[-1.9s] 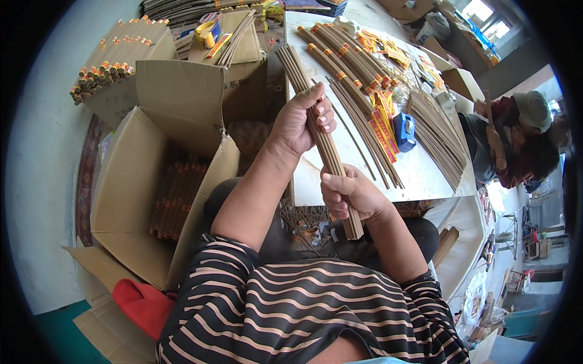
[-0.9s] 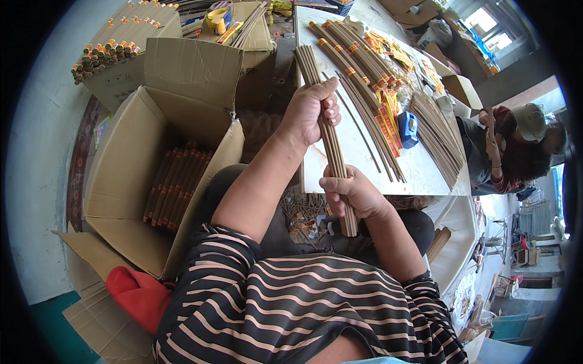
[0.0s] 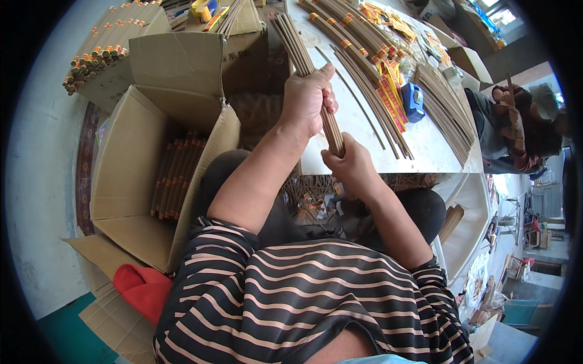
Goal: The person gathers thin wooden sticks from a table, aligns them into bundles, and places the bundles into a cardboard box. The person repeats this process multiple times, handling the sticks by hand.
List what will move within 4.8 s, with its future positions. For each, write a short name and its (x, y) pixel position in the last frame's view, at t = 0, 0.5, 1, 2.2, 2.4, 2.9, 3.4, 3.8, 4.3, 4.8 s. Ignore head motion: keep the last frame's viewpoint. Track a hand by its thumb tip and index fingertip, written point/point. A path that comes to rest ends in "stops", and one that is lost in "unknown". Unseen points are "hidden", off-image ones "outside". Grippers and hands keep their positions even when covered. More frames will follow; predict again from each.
bundle of thin wooden sticks: (322, 102) (320, 103) (322, 100) (324, 100) (328, 102) (327, 101) (300, 86) (306, 92) (309, 94) (312, 94)
single thin wooden stick: (355, 97) (355, 97) (355, 97) (355, 97) (355, 97) (355, 97) (351, 92) (339, 84) (314, 67) (310, 72)
left hand: (332, 66)/(321, 83) (327, 64)/(320, 79) (331, 64)/(325, 82) (337, 68)/(329, 85) (339, 68)/(332, 84) (332, 63)/(324, 82) (289, 43)/(292, 62) (295, 48)/(297, 67) (293, 49)/(302, 67) (292, 47)/(301, 69)
right hand: (321, 155)/(330, 157) (323, 149)/(333, 152) (320, 152)/(329, 153) (320, 152)/(329, 154) (322, 155)/(329, 156) (328, 154)/(333, 155) (372, 124)/(378, 125) (379, 119)/(383, 117) (355, 134)/(353, 119) (351, 140)/(346, 121)

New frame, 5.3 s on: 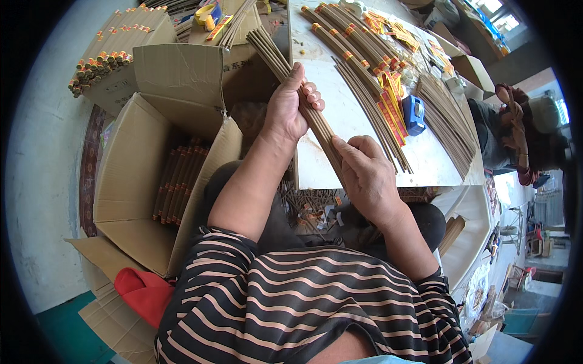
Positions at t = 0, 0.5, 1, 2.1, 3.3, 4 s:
bundle of thin wooden sticks: (310, 110) (326, 84) (353, 91) (359, 104) (411, 141) (383, 117)
left hand: (293, 62)/(301, 83) (352, 59)/(337, 70) (379, 88)/(370, 91) (400, 112)/(392, 109) (511, 136)/(491, 125) (439, 92)/(424, 93)
right hand: (342, 162)/(337, 140) (382, 151)/(377, 142) (368, 154)/(374, 129) (336, 139)/(340, 128) (356, 185)/(359, 175) (352, 163)/(356, 162)

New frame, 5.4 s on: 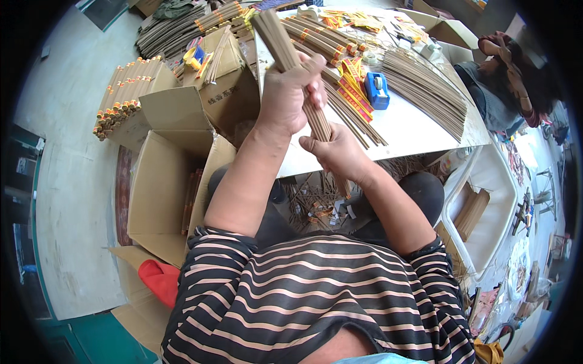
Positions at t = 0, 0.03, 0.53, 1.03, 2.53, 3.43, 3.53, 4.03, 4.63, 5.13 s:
bundle of thin wooden sticks: (311, 105) (305, 104) (295, 97) (302, 84) (306, 94) (296, 79) (309, 95) (312, 106) (296, 70) (355, 93)
left hand: (318, 58)/(304, 69) (310, 52)/(297, 64) (273, 17)/(270, 45) (330, 26)/(306, 35) (333, 74)/(319, 82) (329, 71)/(311, 78) (335, 83)/(319, 89) (333, 96)/(320, 101) (329, 72)/(316, 82) (362, 126)/(355, 110)
right hand: (300, 142)/(313, 148) (302, 140)/(315, 145) (305, 143)/(316, 147) (294, 120)/(302, 115) (293, 124)/(296, 113) (299, 130)/(303, 123) (302, 131)/(305, 120) (303, 132)/(303, 119) (340, 120)/(349, 107) (323, 75)/(338, 93)

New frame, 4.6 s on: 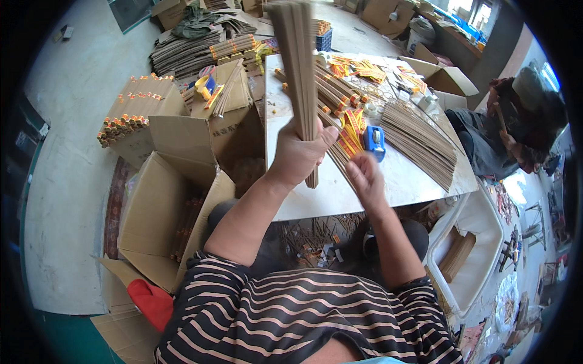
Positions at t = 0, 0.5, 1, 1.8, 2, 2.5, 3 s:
bundle of thin wooden sticks: (307, 127) (356, 153) (341, 144) (342, 149) (348, 148) (345, 144) (350, 151)
left hand: (336, 133)/(323, 141) (358, 181)/(354, 167) (346, 168)/(338, 151) (347, 171)/(343, 163) (351, 166)/(344, 158) (347, 159)/(338, 152) (355, 175)/(352, 161)
right hand: (339, 174)/(348, 162) (333, 139)/(343, 156) (321, 126)/(326, 135) (316, 138)/(325, 148) (329, 125)/(336, 136) (328, 121)/(334, 135) (325, 137)/(337, 148)

